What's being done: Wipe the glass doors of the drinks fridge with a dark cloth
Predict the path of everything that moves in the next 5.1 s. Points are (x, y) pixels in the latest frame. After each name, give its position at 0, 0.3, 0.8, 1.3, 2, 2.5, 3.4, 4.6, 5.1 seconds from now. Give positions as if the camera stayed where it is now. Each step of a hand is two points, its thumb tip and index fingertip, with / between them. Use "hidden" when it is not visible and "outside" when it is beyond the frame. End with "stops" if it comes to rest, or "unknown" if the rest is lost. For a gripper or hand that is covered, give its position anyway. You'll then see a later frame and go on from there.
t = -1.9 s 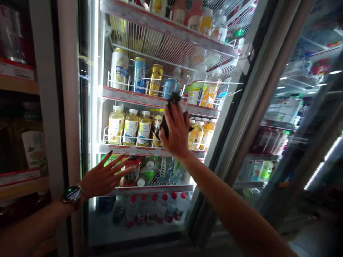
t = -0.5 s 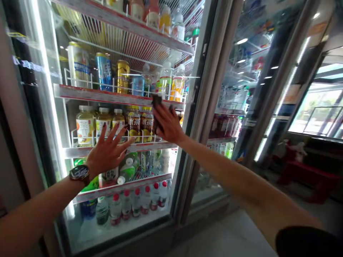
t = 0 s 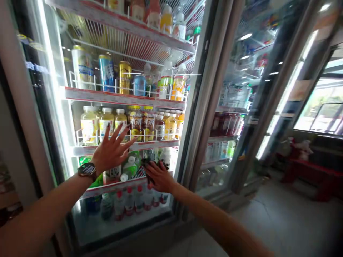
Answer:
dark cloth: (154, 171) (181, 97) (159, 170) (161, 97) (159, 84) (154, 133) (181, 99) hidden hidden
right hand: (152, 177)/(144, 165) (173, 114)/(171, 95) (157, 178)/(146, 170) (150, 112)/(155, 90) (146, 99)/(150, 73) (151, 148)/(142, 134) (172, 115)/(177, 95) unknown

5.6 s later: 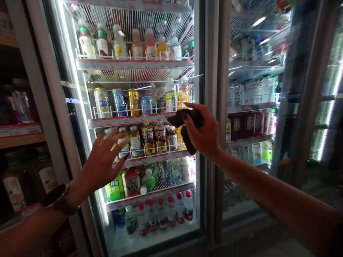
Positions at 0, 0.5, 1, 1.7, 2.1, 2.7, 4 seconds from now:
dark cloth: (186, 125) (148, 174) (165, 118) (164, 118) (170, 167) (125, 125) (143, 115)
left hand: (128, 157)/(133, 143) (129, 153)/(136, 140) (130, 153)/(136, 141) (140, 161)/(138, 145) (138, 161)/(137, 145) (136, 163)/(141, 152) (132, 163)/(129, 149)
right hand: (185, 116)/(184, 103) (147, 184)/(137, 177) (154, 128)/(154, 109) (153, 125)/(152, 107) (167, 174)/(155, 169) (119, 132)/(107, 119) (135, 122)/(136, 103)

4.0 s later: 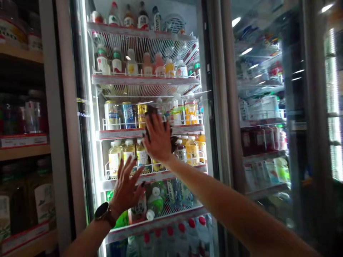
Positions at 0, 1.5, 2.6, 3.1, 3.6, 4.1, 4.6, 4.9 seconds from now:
dark cloth: (155, 127) (163, 128) (133, 187) (156, 194) (137, 126) (122, 184) (113, 186) (110, 164)
left hand: (143, 181)/(143, 164) (171, 142)/(176, 124) (141, 199)/(156, 202) (158, 206)/(172, 197) (144, 139)/(150, 124) (124, 194)/(140, 189) (117, 195)/(126, 180) (114, 172)/(125, 159)
right hand: (147, 135)/(150, 115) (205, 168)/(208, 153) (202, 172)/(209, 158) (203, 172)/(209, 158) (203, 173)/(209, 159) (202, 174)/(208, 160) stops

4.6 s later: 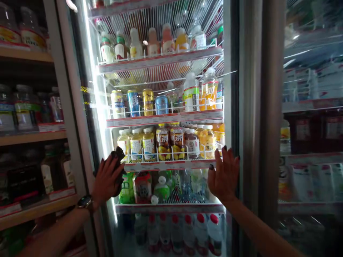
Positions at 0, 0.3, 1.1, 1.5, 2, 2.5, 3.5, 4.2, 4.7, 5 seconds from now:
dark cloth: (114, 168) (111, 149) (154, 105) (156, 83) (142, 42) (205, 28) (167, 102) (166, 118) (179, 149) (182, 145)
left hand: (119, 176)/(124, 164) (115, 156)/(124, 145) (160, 108)/(159, 80) (130, 112)/(132, 90) (114, 104)/(104, 81) (120, 114)/(106, 93) (137, 148)/(138, 131) (138, 159)/(139, 143) stops
right hand: (209, 167)/(217, 151) (208, 167)/(217, 152) (171, 121)/(178, 93) (152, 93)/(155, 73) (125, 52)/(130, 33) (192, 24)/(198, 12) (144, 106)/(146, 85) (147, 121)/(148, 101) (169, 157)/(159, 144) (163, 147)/(166, 128)

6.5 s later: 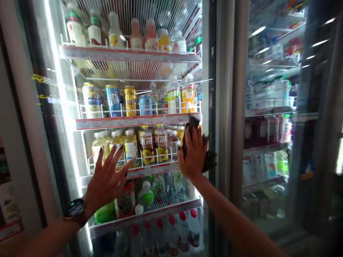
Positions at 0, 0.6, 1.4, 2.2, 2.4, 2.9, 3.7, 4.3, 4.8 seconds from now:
dark cloth: (196, 145) (195, 111) (164, 119) (123, 162) (113, 210) (121, 144) (169, 148) (151, 106) (111, 143)
left hand: (125, 173)/(136, 159) (124, 173)/(136, 160) (126, 173)/(131, 157) (133, 191)/(121, 160) (128, 228)/(124, 201) (143, 145)/(133, 120) (182, 163)/(193, 144) (170, 110)/(171, 85) (125, 152)/(140, 139)
right hand: (180, 148)/(188, 129) (180, 115)/(187, 93) (147, 120)/(151, 95) (120, 179)/(117, 152) (153, 209)/(136, 192) (187, 159)/(196, 141) (193, 158)/(197, 141) stops

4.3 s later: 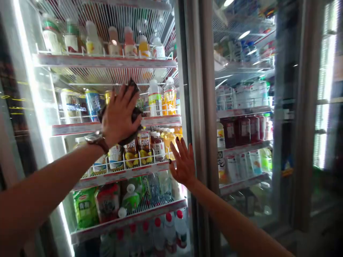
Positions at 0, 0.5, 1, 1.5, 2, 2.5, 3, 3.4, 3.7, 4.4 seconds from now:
dark cloth: (123, 111) (82, 148) (98, 225) (95, 175) (97, 137) (122, 224) (98, 108) (111, 239) (85, 150) (87, 239)
left hand: (143, 114)/(141, 91) (99, 156)/(113, 143) (109, 237)/(128, 227) (113, 179)/(117, 160) (115, 141)/(116, 120) (135, 239)/(149, 229) (115, 111)/(107, 87) (117, 248)/(131, 241) (98, 155)/(113, 145) (92, 253)/(109, 252)

